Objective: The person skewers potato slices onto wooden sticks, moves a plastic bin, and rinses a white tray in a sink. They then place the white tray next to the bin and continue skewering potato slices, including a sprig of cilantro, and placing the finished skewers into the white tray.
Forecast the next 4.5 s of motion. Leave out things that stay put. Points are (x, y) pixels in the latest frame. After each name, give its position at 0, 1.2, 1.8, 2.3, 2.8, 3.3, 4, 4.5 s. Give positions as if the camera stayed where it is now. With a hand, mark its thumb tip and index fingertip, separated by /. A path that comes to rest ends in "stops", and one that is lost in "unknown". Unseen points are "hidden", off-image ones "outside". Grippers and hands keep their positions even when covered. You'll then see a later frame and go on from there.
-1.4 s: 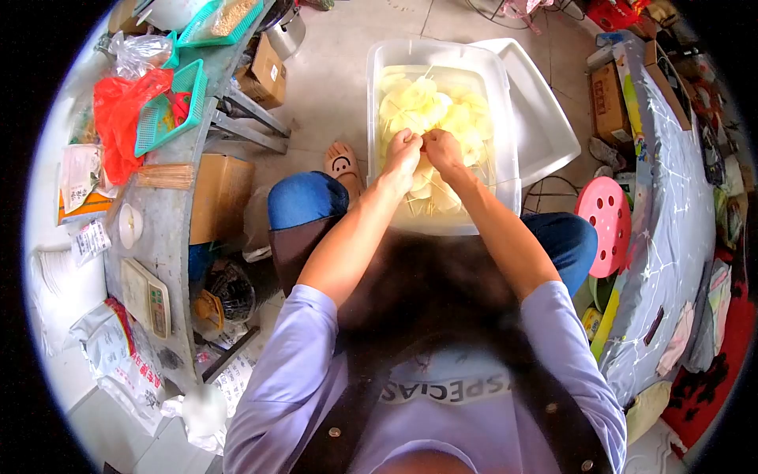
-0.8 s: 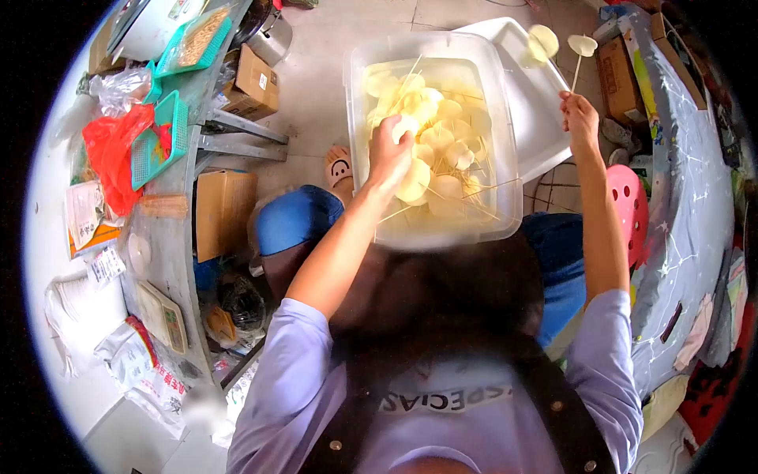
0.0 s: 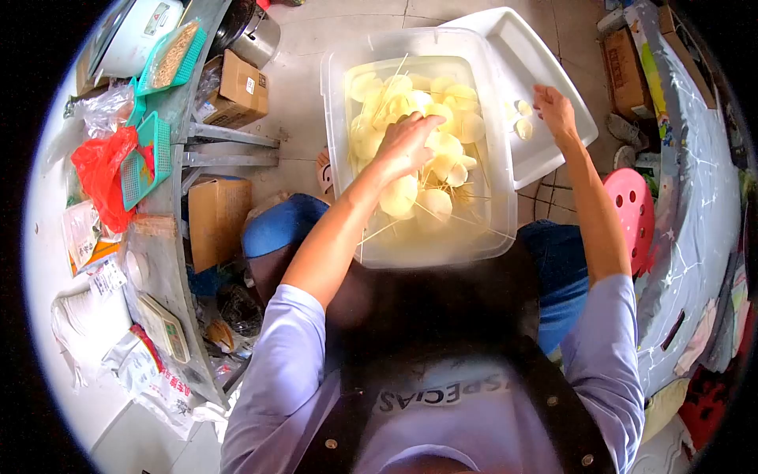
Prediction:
small bunch of potato slice skewers: (429, 128) (392, 113) (569, 120) (518, 136) hidden hidden hidden hidden
small bunch of potato slice skewers: hidden hidden hidden hidden (436, 124) (433, 110) (540, 116) (513, 125)
left hand: (429, 149)/(440, 125) (358, 84)/(367, 77) (429, 155)/(428, 127) (387, 143)/(390, 106) (377, 139)/(368, 107) (364, 106)/(363, 94) (413, 142)/(407, 112) (403, 139)/(380, 97)
right hand: (534, 95)/(535, 86) (394, 110)/(390, 99) (567, 117)/(565, 115) (546, 102)/(552, 100) (448, 134)/(444, 125) (467, 92)/(467, 85) (548, 111)/(546, 112) (513, 78)/(508, 65)

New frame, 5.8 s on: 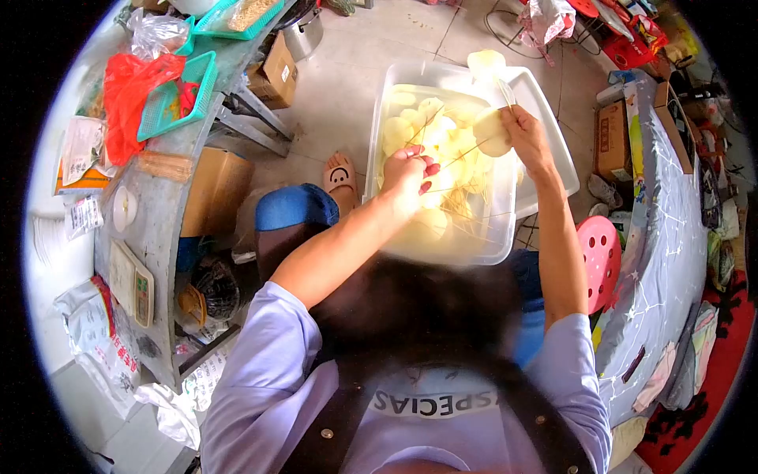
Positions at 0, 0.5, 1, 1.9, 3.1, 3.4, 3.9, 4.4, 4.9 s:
bunch of potato slice skewers: (491, 85) (470, 78) (464, 140) (521, 152) hidden hidden hidden hidden hidden
bunch of potato slice skewers: hidden hidden hidden hidden (459, 123) (482, 124) (506, 102) (496, 101) (459, 136)
left hand: (426, 164)/(422, 149) (446, 177)/(444, 167) (467, 186)/(462, 170) (438, 154)/(440, 151) (421, 153)/(441, 141) (437, 162)/(451, 156) (440, 144)/(447, 138) (419, 158)/(408, 152) (445, 158)/(447, 165)
right hand: (503, 113)/(501, 120) (488, 104)/(482, 105) (458, 159)/(457, 147) (529, 137)/(527, 126) (479, 147)/(480, 134) (492, 152)/(495, 133) (521, 143)/(521, 122) (507, 148)/(510, 125) (468, 192)/(474, 167)

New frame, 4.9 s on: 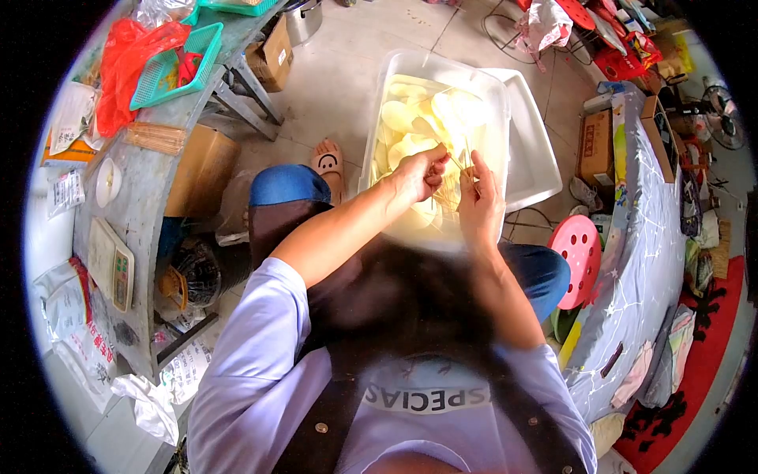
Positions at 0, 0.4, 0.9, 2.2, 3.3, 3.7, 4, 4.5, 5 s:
bunch of potato slice skewers: (464, 124) (481, 132) (457, 127) (514, 152) hidden hidden hidden hidden hidden
bunch of potato slice skewers: hidden hidden hidden (446, 161) (453, 134) (468, 122) (492, 122) (544, 140) (514, 151)
left hand: (444, 146)/(445, 153) (440, 155)/(444, 152) (450, 149)/(458, 149) (417, 150)/(419, 154) (418, 146)/(426, 152) (411, 141)/(418, 144) (412, 141)/(418, 144) (432, 132)/(434, 137) (436, 136)/(441, 127)
right hand: (468, 178)/(475, 155) (488, 188)/(502, 162) (450, 172)/(460, 150) (462, 171)/(466, 160) (469, 160)/(471, 152) (498, 123)/(503, 125) (511, 131)/(511, 142) (544, 161)/(539, 162) (521, 166)/(519, 171)

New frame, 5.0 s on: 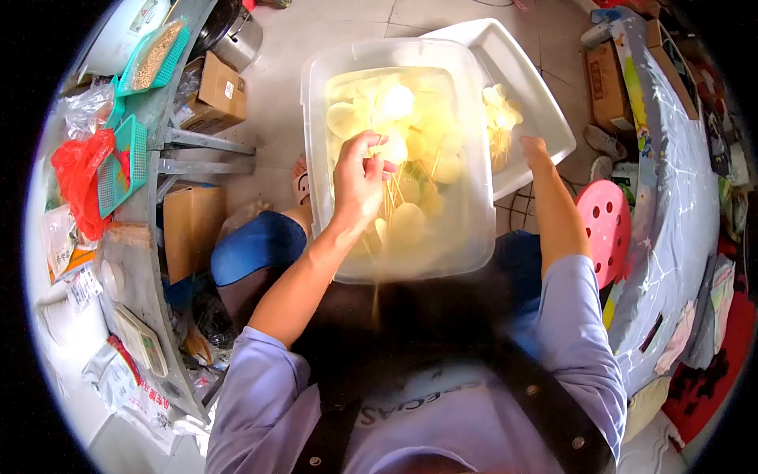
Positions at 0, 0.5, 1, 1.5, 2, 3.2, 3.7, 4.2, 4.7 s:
bunch of potato slice skewers: hidden hidden hidden (435, 151) (436, 142) (482, 70) (502, 108) (500, 127) (500, 127)
left hand: (378, 153)/(382, 139) (356, 157)/(353, 149) (379, 148)/(375, 154) (365, 144)/(364, 153) (385, 164)/(391, 163) (392, 236)/(405, 221) (405, 211)/(406, 212) (392, 212)/(402, 207) (380, 199)/(393, 174)
right hand: (520, 134)/(519, 138) (410, 135)/(420, 138) (392, 188)/(394, 185) (420, 179)/(425, 183) (427, 179)/(430, 183) (476, 122)/(474, 105) (505, 119)/(512, 128) (375, 122)/(397, 121) (395, 124)/(406, 119)

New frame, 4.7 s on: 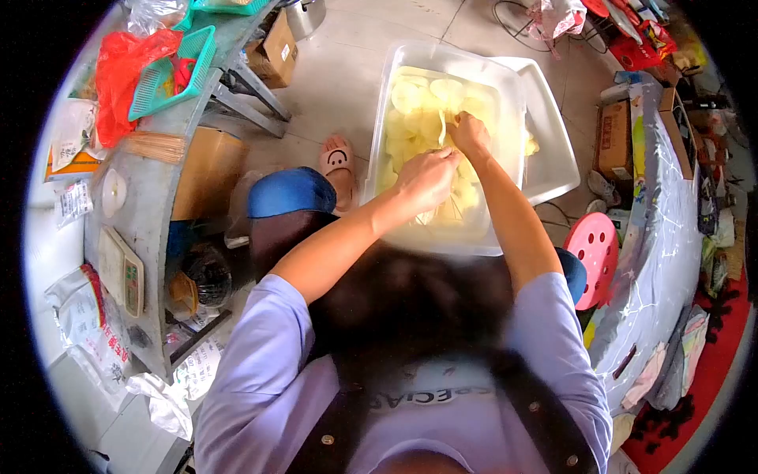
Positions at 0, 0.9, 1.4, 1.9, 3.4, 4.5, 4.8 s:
large bunch of potato slice skewers: (438, 133) (444, 146) (480, 140) (502, 127) (472, 143) (454, 119) (464, 115)
left hand: (441, 170)/(455, 153) (438, 163)/(435, 159) (429, 160)/(433, 155) (437, 137)/(437, 134) (448, 139)/(446, 136) (456, 138)/(458, 142) (468, 130)/(479, 145)
right hand: (449, 121)/(457, 120) (438, 174)/(446, 183) (480, 168)/(480, 171) (492, 152)/(492, 154) (474, 184)/(479, 169) (456, 148)/(456, 135) (455, 158)/(464, 132)

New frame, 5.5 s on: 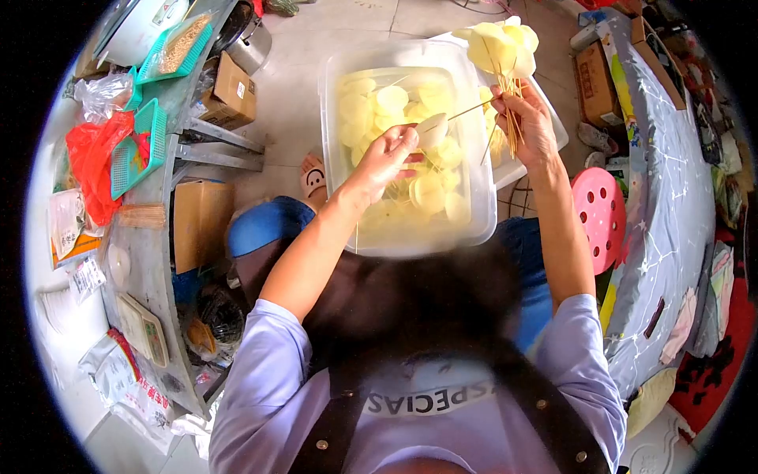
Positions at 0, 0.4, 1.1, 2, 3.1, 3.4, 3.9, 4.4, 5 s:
large bunch of potato slice skewers: (502, 62) (555, 66) (499, 119) stops
small bunch of potato slice skewers: hidden hidden hidden (429, 128) (495, 90) hidden hidden hidden hidden
bunch of potato slice skewers: hidden hidden (362, 131) (383, 155) (379, 148) (381, 152) (377, 148) (381, 133) (400, 103)
left hand: (415, 131)/(421, 131) (392, 140)/(393, 135) (382, 145)/(369, 136) (394, 167)/(394, 168) (395, 166)/(396, 162) (392, 164)/(394, 164) (389, 161)/(391, 156) (390, 148)/(402, 148) (410, 157)/(400, 141)
right hand: (503, 96)/(503, 77) (546, 85)/(546, 78) (520, 95)/(522, 92) (424, 115)/(428, 113) (509, 84)/(515, 74) (416, 56)/(410, 44) (398, 140)/(403, 143) (391, 145)/(390, 148) (415, 128)/(411, 112)

